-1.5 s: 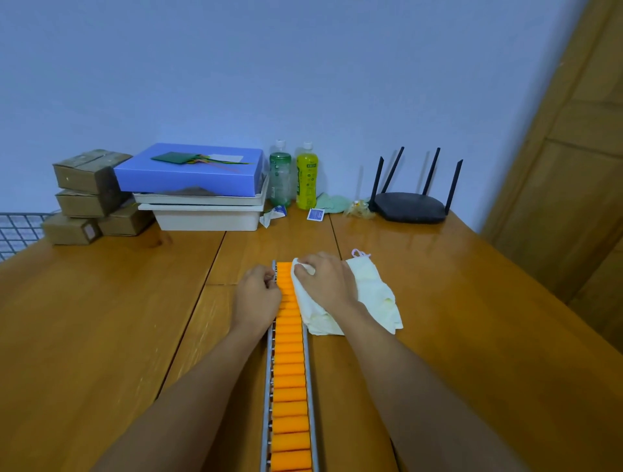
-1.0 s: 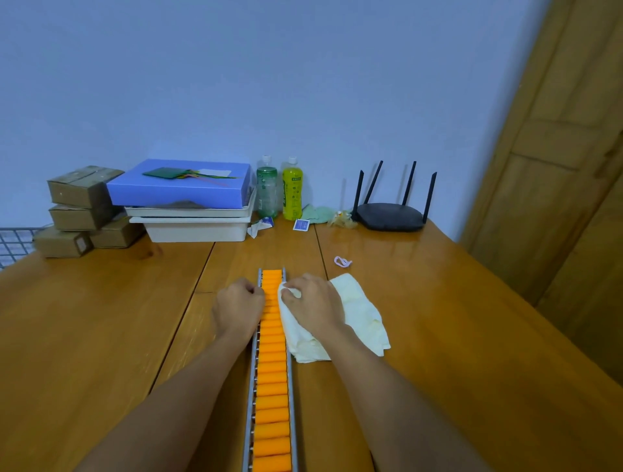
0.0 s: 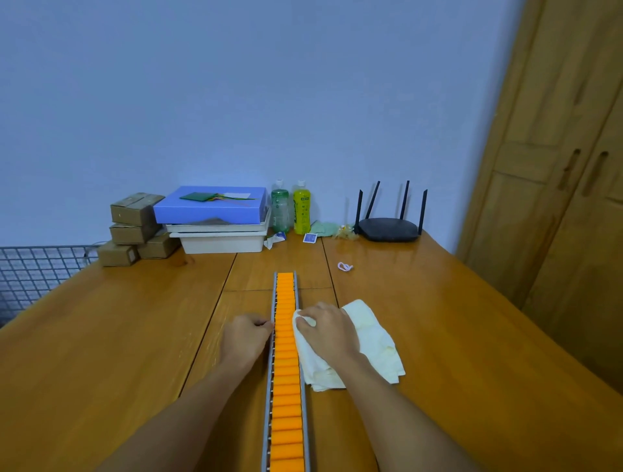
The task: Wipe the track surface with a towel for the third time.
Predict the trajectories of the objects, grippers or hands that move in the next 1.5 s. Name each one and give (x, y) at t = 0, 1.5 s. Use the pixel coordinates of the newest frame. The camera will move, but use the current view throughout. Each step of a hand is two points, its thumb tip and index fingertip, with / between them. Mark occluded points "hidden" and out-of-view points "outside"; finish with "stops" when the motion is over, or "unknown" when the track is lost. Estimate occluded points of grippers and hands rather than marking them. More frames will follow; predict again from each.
white towel: (358, 345) (392, 430)
left hand: (270, 320)/(272, 323) (266, 398)/(270, 416)
right hand: (300, 313)/(301, 307) (307, 386)/(307, 373)

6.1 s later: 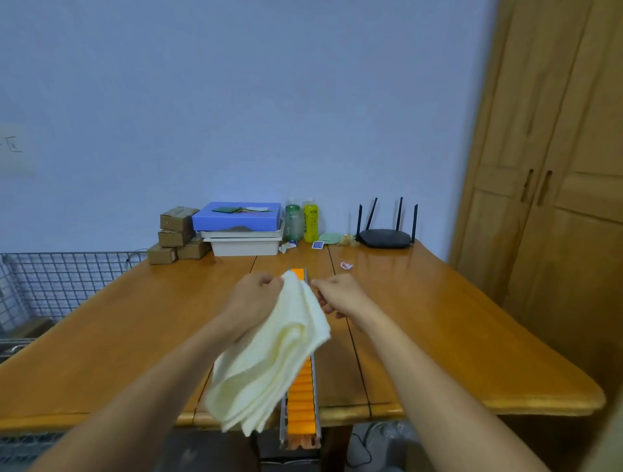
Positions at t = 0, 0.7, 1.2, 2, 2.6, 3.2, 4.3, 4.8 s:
white towel: (273, 352) (261, 291) (263, 294) (260, 304) (255, 321) (251, 340) (236, 395) (235, 437)
left hand: (280, 275)/(280, 296) (286, 250)/(276, 254) (284, 264)/(289, 257) (282, 274)/(288, 270) (281, 288)/(287, 283) (279, 301)/(286, 296) (274, 345)/(283, 338) (276, 371)/(285, 357)
right hand: (315, 281)/(317, 298) (330, 280)/(329, 297) (305, 285)/(306, 284) (307, 302)/(305, 291) (308, 303)/(306, 301) (304, 324)/(301, 318) (315, 351)/(309, 346) (320, 380)/(312, 377)

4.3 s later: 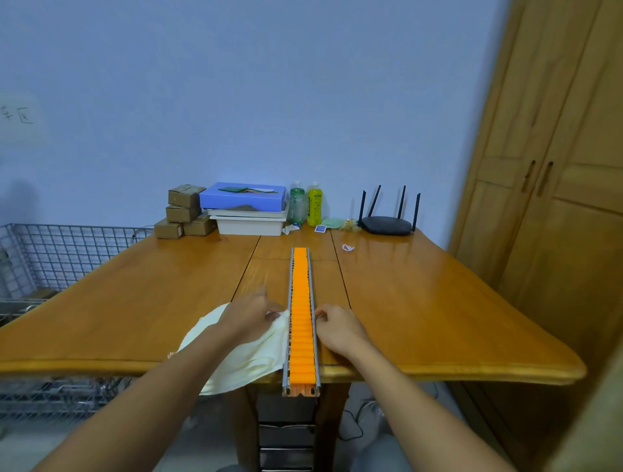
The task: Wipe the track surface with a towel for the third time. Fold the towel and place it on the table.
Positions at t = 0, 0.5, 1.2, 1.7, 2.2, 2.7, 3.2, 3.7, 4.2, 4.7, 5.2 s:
white towel: (241, 352) (241, 385) (231, 434) (224, 459) (260, 387) (307, 297) (319, 264) (324, 229) (324, 218) (322, 222) (317, 221)
left hand: (278, 309)/(287, 304) (280, 329)/(289, 318) (281, 375)/(294, 359) (279, 382)/(293, 366) (271, 290)/(286, 279) (273, 233)/(278, 246) (282, 206)/(291, 209) (278, 173)/(293, 177) (284, 167)/(298, 171) (282, 173)/(296, 176) (277, 171)/(290, 175)
right hand: (316, 316)/(311, 312) (321, 340)/(313, 337) (317, 364)/(313, 357) (317, 355)/(312, 350) (278, 347)/(283, 340) (340, 270)/(334, 266) (366, 218)/(362, 211) (372, 181)/(362, 196) (369, 175)/(359, 189) (367, 181)/(358, 195) (362, 178)/(353, 194)

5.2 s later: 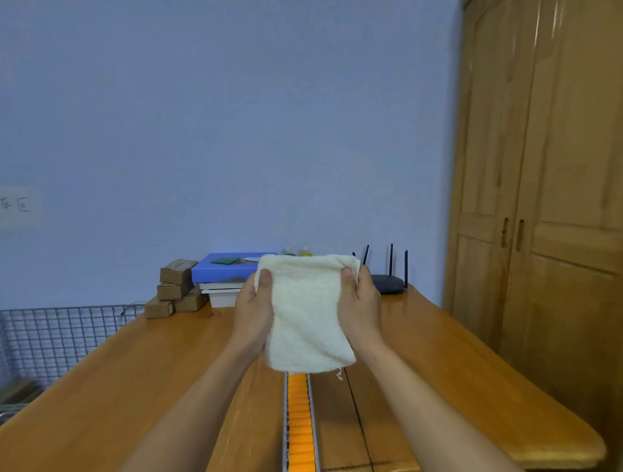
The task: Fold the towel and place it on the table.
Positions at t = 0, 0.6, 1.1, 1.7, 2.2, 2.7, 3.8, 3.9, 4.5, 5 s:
white towel: (308, 312) (321, 292) (330, 263) (305, 283) (310, 287) (312, 293) (365, 352) (370, 359) (377, 380) (375, 387)
left hand: (266, 267)/(278, 268) (290, 274)/(285, 273) (311, 244)/(321, 261) (272, 243)/(300, 249) (268, 244)/(285, 252) (266, 250)/(285, 257) (328, 313)/(331, 325) (333, 320)/(334, 332) (345, 342)/(341, 355) (349, 357)/(344, 370)
right hand: (348, 267)/(341, 281) (358, 251)/(351, 258) (305, 267)/(292, 258) (337, 238)/(331, 252) (344, 247)/(346, 268) (352, 252)/(345, 270) (391, 309)/(393, 325) (393, 317)/(396, 333) (397, 345)/(407, 360) (391, 356)/(407, 366)

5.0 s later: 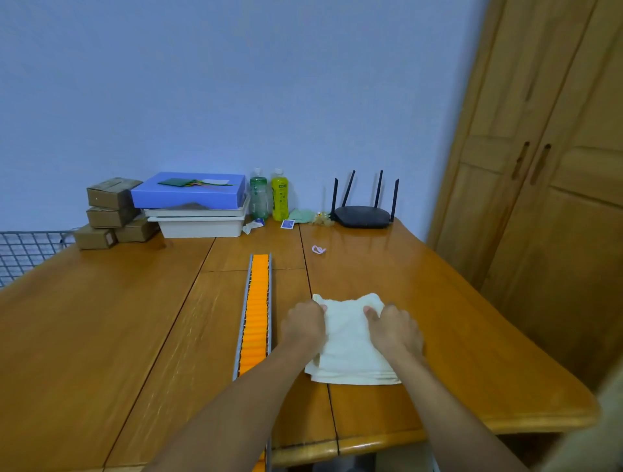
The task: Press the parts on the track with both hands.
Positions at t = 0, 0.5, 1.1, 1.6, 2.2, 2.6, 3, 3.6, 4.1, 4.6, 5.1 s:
left hand: (321, 304)/(314, 317) (292, 280)/(287, 287) (247, 285)/(250, 283) (245, 287)/(251, 282) (242, 288)/(249, 282) (243, 288)/(248, 283) (242, 286)/(250, 280) (242, 297)/(247, 290) (242, 312)/(246, 307) (238, 325)/(243, 320) (235, 340)/(239, 332)
right hand: (371, 304)/(387, 315) (359, 286)/(375, 293) (267, 265)/(277, 261) (247, 259)/(259, 253) (242, 255)/(261, 259) (239, 260)/(261, 266) (243, 267)/(261, 276) (254, 277)/(263, 286) (253, 292)/(263, 298) (247, 305)/(263, 313) (244, 321)/(263, 325)

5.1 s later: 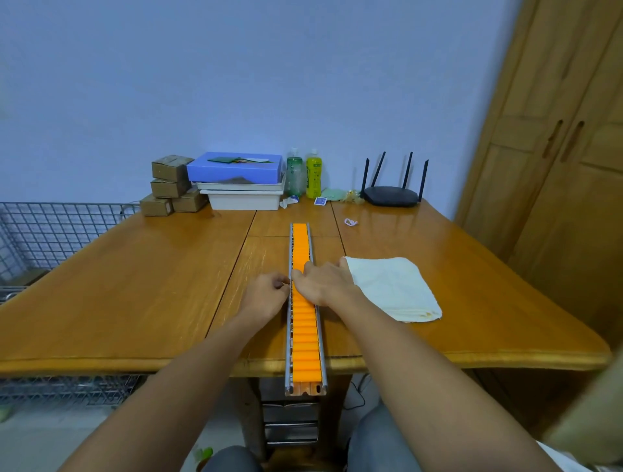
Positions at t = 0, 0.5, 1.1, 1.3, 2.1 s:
left hand: (286, 283)/(289, 279) (285, 297)/(288, 291) (285, 319)/(290, 316) (285, 331)/(290, 327) (280, 388)/(286, 374)
right hand: (296, 265)/(308, 274) (298, 282)/(310, 289) (302, 306)/(315, 313) (304, 319)/(317, 324) (314, 390)/(326, 399)

